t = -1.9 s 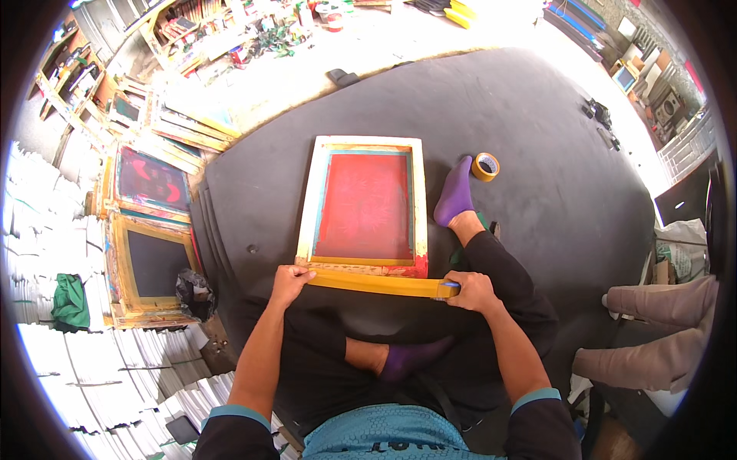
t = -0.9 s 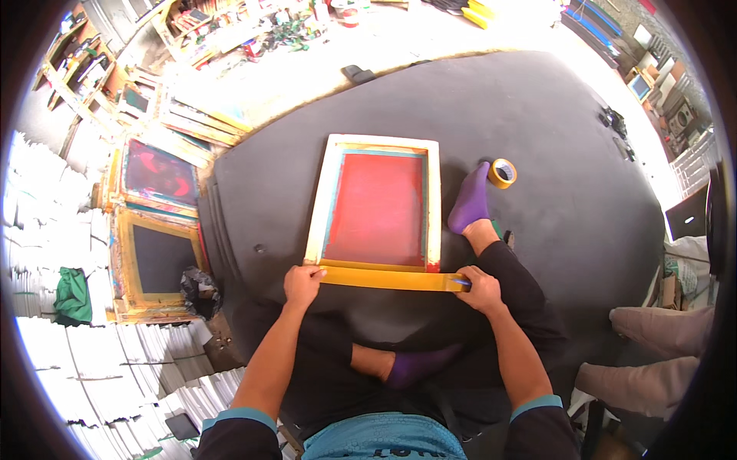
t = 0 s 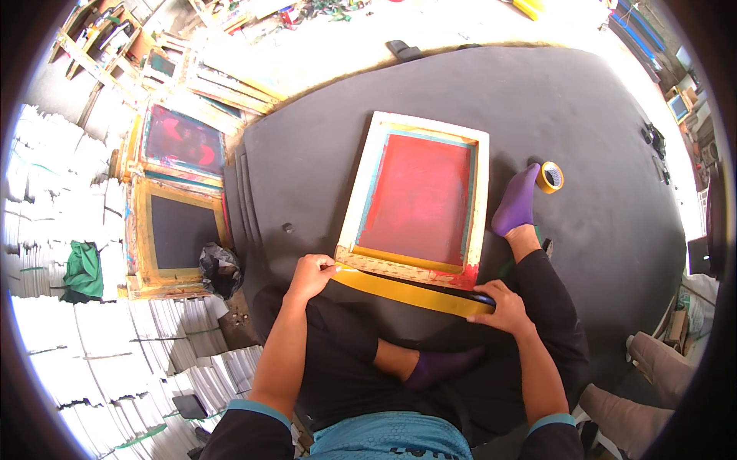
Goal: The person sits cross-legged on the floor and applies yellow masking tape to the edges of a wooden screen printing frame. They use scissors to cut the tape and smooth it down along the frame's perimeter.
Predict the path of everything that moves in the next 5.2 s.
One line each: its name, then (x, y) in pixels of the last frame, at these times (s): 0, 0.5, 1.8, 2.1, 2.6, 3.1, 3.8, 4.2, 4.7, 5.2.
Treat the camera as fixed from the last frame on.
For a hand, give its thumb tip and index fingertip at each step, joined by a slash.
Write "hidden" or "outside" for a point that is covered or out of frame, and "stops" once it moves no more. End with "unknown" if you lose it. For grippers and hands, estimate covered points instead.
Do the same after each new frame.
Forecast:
yellow tape roll: (479, 307) hidden (464, 309) (464, 309) (456, 309) (489, 291) (497, 287) stops
yellow tape strip: (398, 293) (385, 287) (380, 286) (394, 291) (394, 289) (410, 276) (414, 269) stops
blue utility knife: (484, 299) (375, 239) (375, 231) (387, 226) (462, 311) (499, 291) (503, 289) stops
left hand: (337, 267)/(333, 267) (342, 266)/(337, 266) (345, 268)/(338, 267) (345, 266)/(338, 266) (338, 260)/(334, 259) (346, 258)/(340, 256) (347, 253)/(342, 254) (350, 255)/(345, 253) stops
right hand: (470, 315)/(478, 292) (375, 247)/(377, 249) (370, 219)/(366, 225) (379, 219)/(377, 225) (455, 326)/(465, 298) (481, 304)/(491, 277) (491, 300)/(497, 274) stops

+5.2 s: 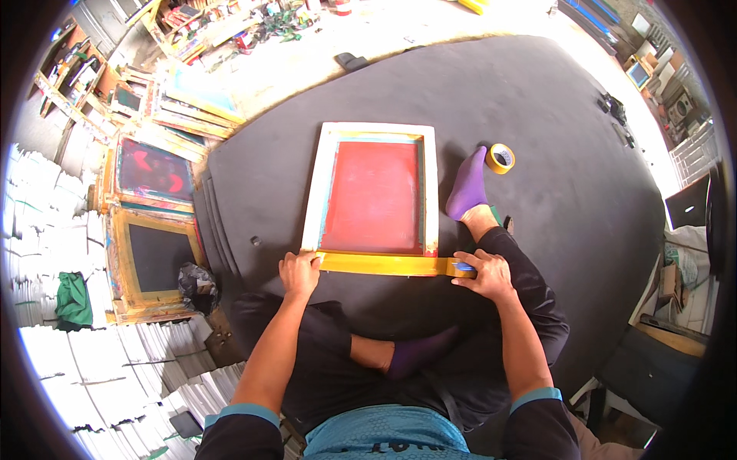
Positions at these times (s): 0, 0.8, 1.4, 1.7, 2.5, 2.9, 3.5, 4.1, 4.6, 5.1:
yellow tape roll: (462, 268) (460, 265) (460, 265) (460, 265) (460, 265) (460, 265) (460, 265) (454, 267) (516, 214) (533, 218)
yellow tape strip: (382, 266) (377, 264) (377, 263) (376, 262) (375, 262) (374, 262) (377, 260) (372, 261) (368, 262) (362, 262)
blue utility knife: (465, 267) (423, 287) (442, 277) (436, 271) (432, 272) (432, 273) (434, 283) (457, 257) (521, 220) (511, 217)
left hand: (319, 261)/(314, 256) (321, 260)/(316, 254) (321, 259)/(316, 252) (322, 258)/(316, 253) (322, 258)/(316, 254) (323, 258)/(318, 253) (324, 255)/(319, 251) (318, 257)/(314, 251) (312, 257)/(307, 252) (307, 249)/(307, 246)
right hand: (455, 282)/(460, 255) (426, 289)/(435, 257) (436, 286)/(446, 271) (434, 284)/(439, 256) (429, 282)/(433, 253) (426, 286)/(434, 255) (429, 299)/(436, 271) (452, 267)/(461, 256) (509, 224)/(517, 216) (511, 219)/(518, 218)

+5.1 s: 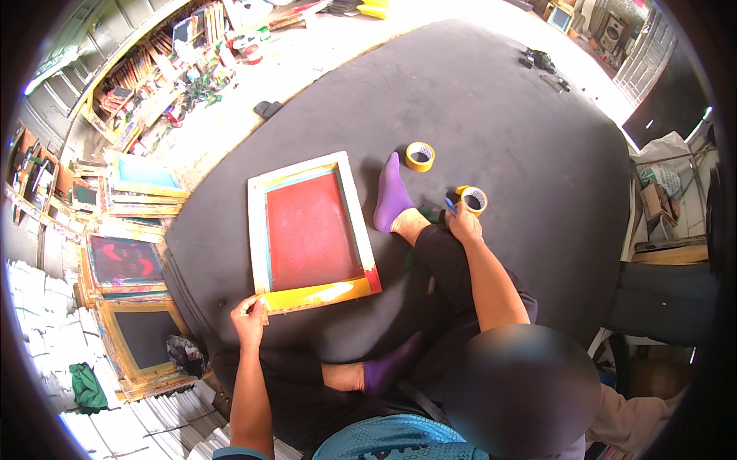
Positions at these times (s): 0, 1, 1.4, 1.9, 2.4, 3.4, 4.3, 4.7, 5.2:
yellow tape strip: (314, 296) (312, 275) (318, 292) (324, 296) (332, 296) (330, 284) stops
left hand: (262, 297)/(261, 295) (254, 284)/(251, 278) (263, 294)/(261, 292) (277, 300)/(275, 300) (287, 303)/(286, 304) (280, 295)/(278, 293) (280, 299)/(274, 294) (279, 301)/(278, 297) (281, 301)/(280, 296)
right hand: (451, 210)/(459, 205) (368, 266)/(368, 262) (368, 283)/(370, 275) (371, 285)/(378, 282) (379, 282)/(385, 280) (382, 265)/(384, 263) stops

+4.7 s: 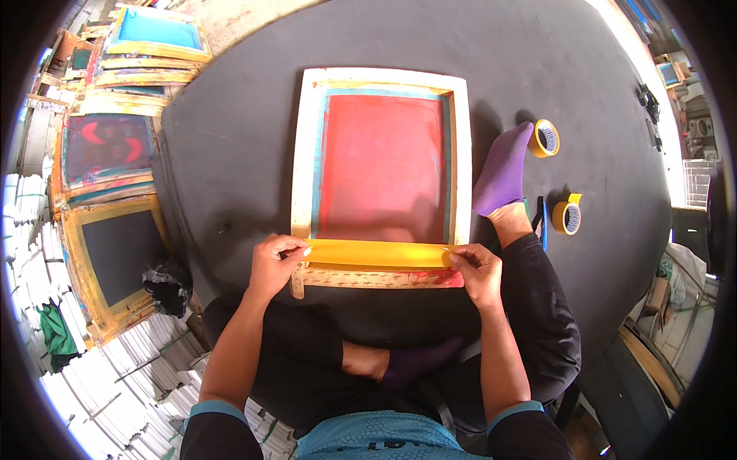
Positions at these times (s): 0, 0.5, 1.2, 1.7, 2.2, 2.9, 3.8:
yellow tape strip: (379, 253) (382, 254) (380, 257) (381, 251) (379, 261) (386, 251) (390, 240)
left hand: (305, 249)/(304, 244) (310, 252)/(309, 246) (306, 249)/(306, 242) (308, 247)/(308, 239) (313, 259)/(313, 252) (312, 251)/(310, 243) (312, 240)/(297, 214)
right hand: (454, 256)/(454, 252) (455, 256)/(456, 251) (451, 258)/(456, 255) (454, 257)/(455, 252) (447, 262)/(446, 255) (455, 250)/(465, 250) (468, 246)/(480, 239)

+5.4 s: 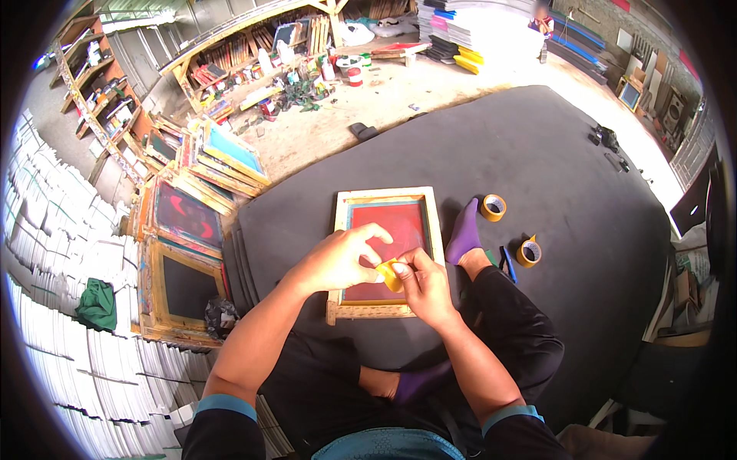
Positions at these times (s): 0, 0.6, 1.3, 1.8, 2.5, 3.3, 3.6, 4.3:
yellow tape strip: (390, 275) (390, 281) (376, 267) (382, 272) (384, 285) (394, 293) stops
left hand: (380, 277)/(384, 240) (380, 271)/(386, 252) (333, 241)/(335, 221) (327, 243)/(325, 242) (327, 270)/(324, 271) (342, 292)/(340, 287) (339, 294)/(336, 282) (340, 298)/(338, 296)
right hand: (399, 263)/(402, 265) (385, 266)/(388, 260) (413, 302)/(415, 296) (433, 298)/(434, 296) (446, 292)/(447, 292) (452, 291)/(453, 290) (447, 291)/(448, 291) (440, 292)/(444, 290)

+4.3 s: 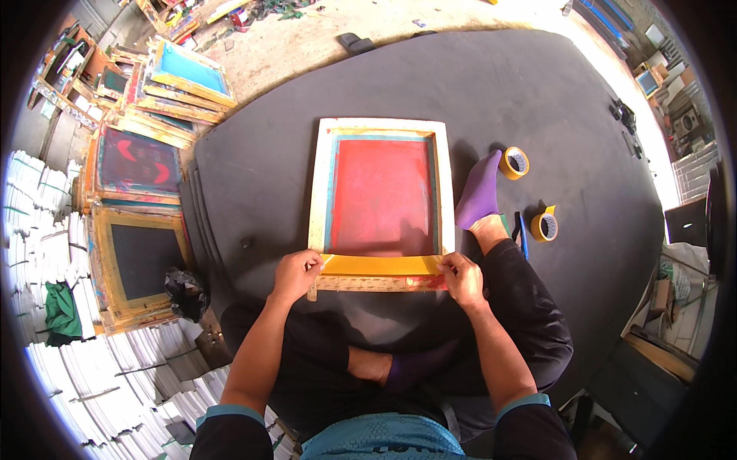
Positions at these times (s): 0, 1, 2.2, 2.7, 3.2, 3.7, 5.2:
yellow tape strip: (382, 266) (377, 266) (366, 270) (389, 265) (385, 264) stops
left hand: (322, 265)/(318, 263) (318, 268)/(324, 265) (306, 269)/(313, 257) (316, 257)/(320, 248) (320, 262)/(317, 247) (319, 262)/(312, 258) (323, 261)/(323, 252)
right hand: (444, 265)/(448, 264) (444, 263)/(444, 262) (411, 290)/(410, 284) (449, 271)/(449, 270) (450, 265)/(451, 262) (445, 261)/(451, 260) (439, 264)/(441, 260)

